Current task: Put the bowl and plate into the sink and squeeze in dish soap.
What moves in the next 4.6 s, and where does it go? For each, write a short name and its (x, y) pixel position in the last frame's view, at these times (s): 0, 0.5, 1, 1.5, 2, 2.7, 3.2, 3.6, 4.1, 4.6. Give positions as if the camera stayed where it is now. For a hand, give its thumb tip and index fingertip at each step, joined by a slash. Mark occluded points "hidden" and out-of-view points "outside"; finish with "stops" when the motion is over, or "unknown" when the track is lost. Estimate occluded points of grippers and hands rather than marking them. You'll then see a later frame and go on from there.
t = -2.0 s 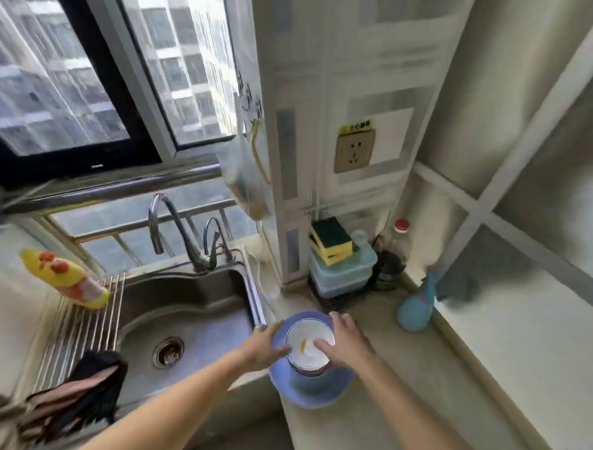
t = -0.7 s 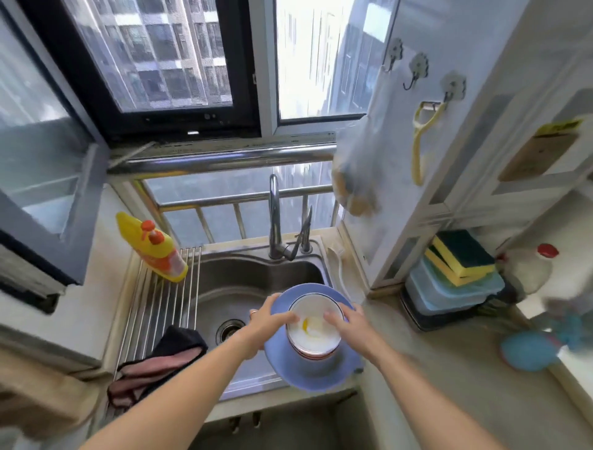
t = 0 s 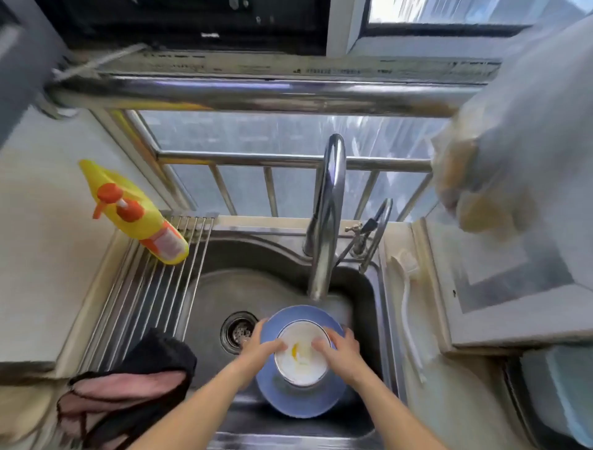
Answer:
yellow dish soap bottle: (137, 215) (137, 215) (137, 215) (137, 215) (137, 215) (230, 263) (251, 288) (248, 292) stops
left hand: (286, 347)/(273, 322) (286, 350)/(270, 324) (280, 356)/(271, 333) (145, 249)/(139, 238) (102, 203)/(102, 176) (199, 242)/(209, 226) (228, 278)/(237, 267) (252, 282)/(253, 273) (270, 289)/(260, 291) (269, 285)/(254, 292)
right hand: (314, 339)/(314, 326) (311, 343)/(311, 331) (314, 351)/(326, 339) (292, 304)/(292, 310) (271, 307)/(268, 310) (300, 315)/(293, 320) (317, 335)/(315, 335) (323, 349)/(320, 340) stops

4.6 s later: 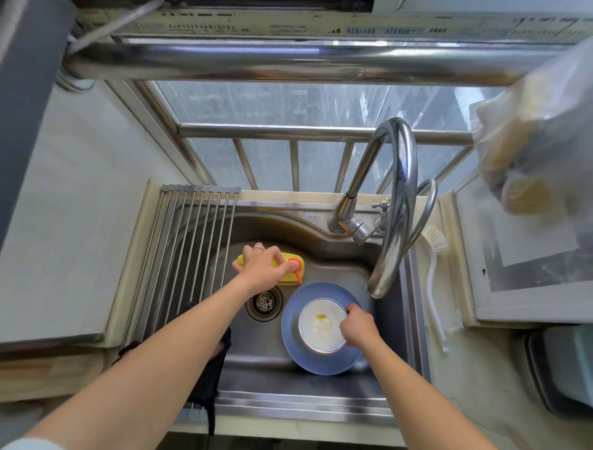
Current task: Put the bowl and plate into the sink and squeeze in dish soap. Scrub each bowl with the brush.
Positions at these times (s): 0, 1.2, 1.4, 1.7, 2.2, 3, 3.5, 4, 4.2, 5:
white bowl: (323, 326) (323, 328) (323, 328) (323, 328) (323, 328) (324, 327) (316, 313) (313, 321) (314, 321) (312, 316)
yellow dish soap bottle: (278, 268) (217, 205) (184, 207) (177, 204) (157, 202) stops
white dish brush: (432, 276) (432, 276) (432, 276) (432, 276) (431, 257) (349, 322) (341, 325) (337, 323) (330, 337) (334, 324)
left hand: (297, 261)/(282, 268) (187, 209)/(195, 192) (152, 210)/(161, 193) (145, 200)/(155, 184) (239, 247)/(249, 234) (301, 325)/(300, 317) (297, 306)/(296, 306) (293, 312)/(294, 312) (293, 311)/(294, 311) (292, 308)/(294, 307)
right hand: (351, 321)/(346, 313) (330, 287)/(320, 281) (332, 302)/(322, 298) (330, 306)/(322, 305) (410, 298)/(411, 284) (369, 346)/(374, 346) (357, 352)/(346, 334) (354, 342)/(344, 331) (341, 340)/(334, 344) (351, 337)/(340, 328)

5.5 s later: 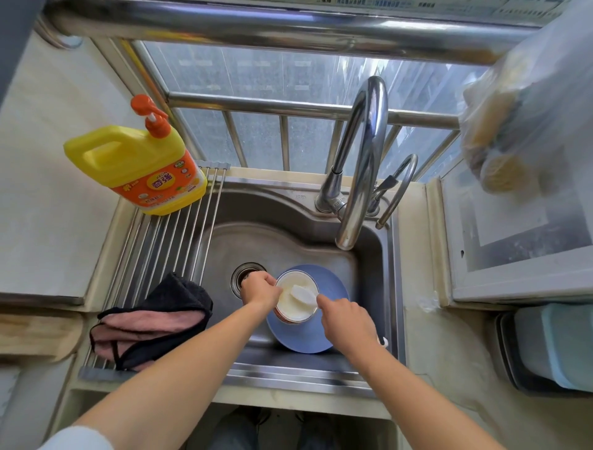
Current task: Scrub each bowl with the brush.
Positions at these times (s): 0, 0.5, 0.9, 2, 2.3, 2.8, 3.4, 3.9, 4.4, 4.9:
white dish brush: (317, 303) (316, 300) (311, 310) (319, 293) (308, 316) (312, 317) (312, 316) (314, 314) (326, 312) (317, 324)
left hand: (278, 291)/(279, 289) (276, 293)/(278, 291) (277, 289)/(279, 286) (273, 293)/(277, 290) (277, 294)/(280, 291) (276, 296)/(280, 293) (275, 295)/(280, 291) (278, 290)/(283, 285) (279, 305)/(299, 279) (274, 299)/(292, 285)
right hand: (335, 315)/(326, 308) (333, 313)/(320, 302) (324, 308)/(317, 310) (338, 317)/(330, 305) (323, 315)/(314, 316) (322, 323)/(319, 322) (324, 318)/(317, 320) (325, 315)/(318, 314) (340, 315)/(340, 315) (330, 320)/(329, 325)

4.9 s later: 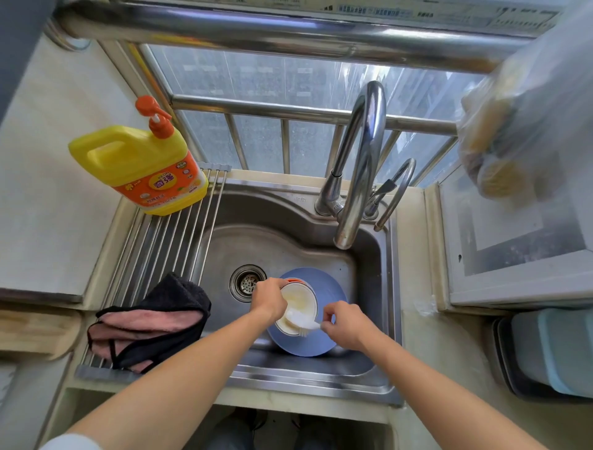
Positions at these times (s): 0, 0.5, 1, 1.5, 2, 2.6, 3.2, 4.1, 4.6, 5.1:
white dish brush: (315, 325) (315, 317) (319, 304) (315, 298) (317, 304) (314, 303) (313, 319) (313, 304) (313, 302) (310, 296)
left hand: (273, 301)/(291, 287) (273, 299)/(290, 286) (274, 298)/(294, 288) (273, 298)/(294, 286) (270, 302)/(288, 299) (269, 299)/(283, 300) (266, 296)/(279, 299) (269, 293)/(287, 288) stops
right hand: (329, 321)/(328, 327) (329, 317)/(326, 318) (338, 308)/(328, 304) (342, 334)/(334, 318) (333, 314)/(326, 309) (333, 314)/(321, 301) (333, 317)/(326, 317) (330, 322)/(324, 313) (328, 322)/(322, 314) (331, 329)/(325, 315)

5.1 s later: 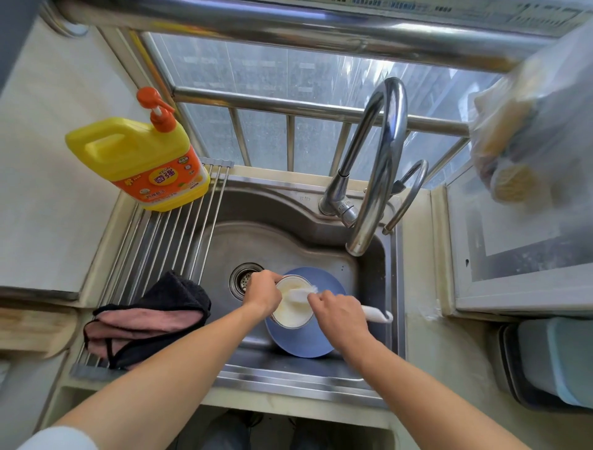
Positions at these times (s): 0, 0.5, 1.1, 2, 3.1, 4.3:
white bowl: (292, 302) (291, 303) (297, 305) (290, 306) (284, 293) (279, 289)
white dish brush: (311, 298) (314, 302) (313, 304) (315, 302) (315, 285) (301, 283)
left hand: (268, 294)/(289, 289) (265, 296)/(284, 292) (276, 302)/(291, 284) (267, 298)/(277, 297) (272, 287)/(276, 297) (264, 283)/(270, 279)
right hand: (332, 332)/(326, 317) (329, 310)/(320, 301) (326, 304)/(332, 307) (330, 303)/(336, 309) (333, 293)/(321, 292) (315, 290)/(305, 287)

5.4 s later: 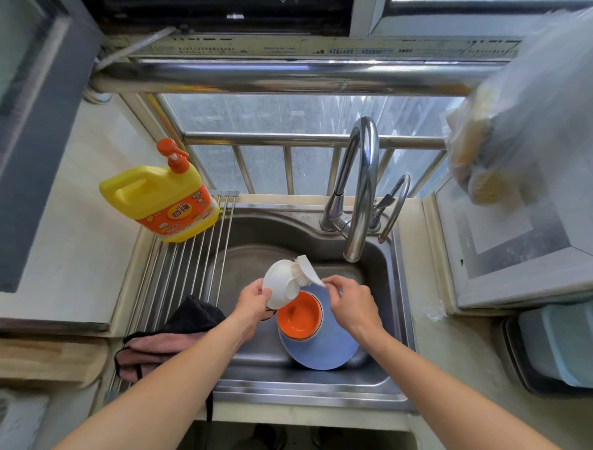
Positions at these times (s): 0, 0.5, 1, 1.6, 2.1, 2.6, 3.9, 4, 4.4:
white bowl: (281, 284) (284, 290) (281, 288) (289, 284) (294, 311) (288, 303) (280, 301) stops
white dish brush: (317, 279) (301, 283) (297, 282) (319, 270) (297, 286) (312, 280) (305, 290) (299, 294) (297, 288)
left hand: (267, 291)/(274, 283) (271, 293)/(280, 287) (268, 290)/(278, 283) (278, 298)/(283, 282) (297, 317)/(298, 308) (278, 297)/(282, 296) (268, 308)/(274, 298) (266, 305)/(272, 295) (267, 303)/(274, 294)
right hand: (328, 283)/(320, 281) (313, 285)/(308, 280) (311, 282)/(304, 281) (314, 270)/(320, 291) (298, 320)/(311, 311) (322, 283)/(315, 278) (316, 296)/(306, 293) (313, 297)/(302, 290) (308, 292)/(298, 286)

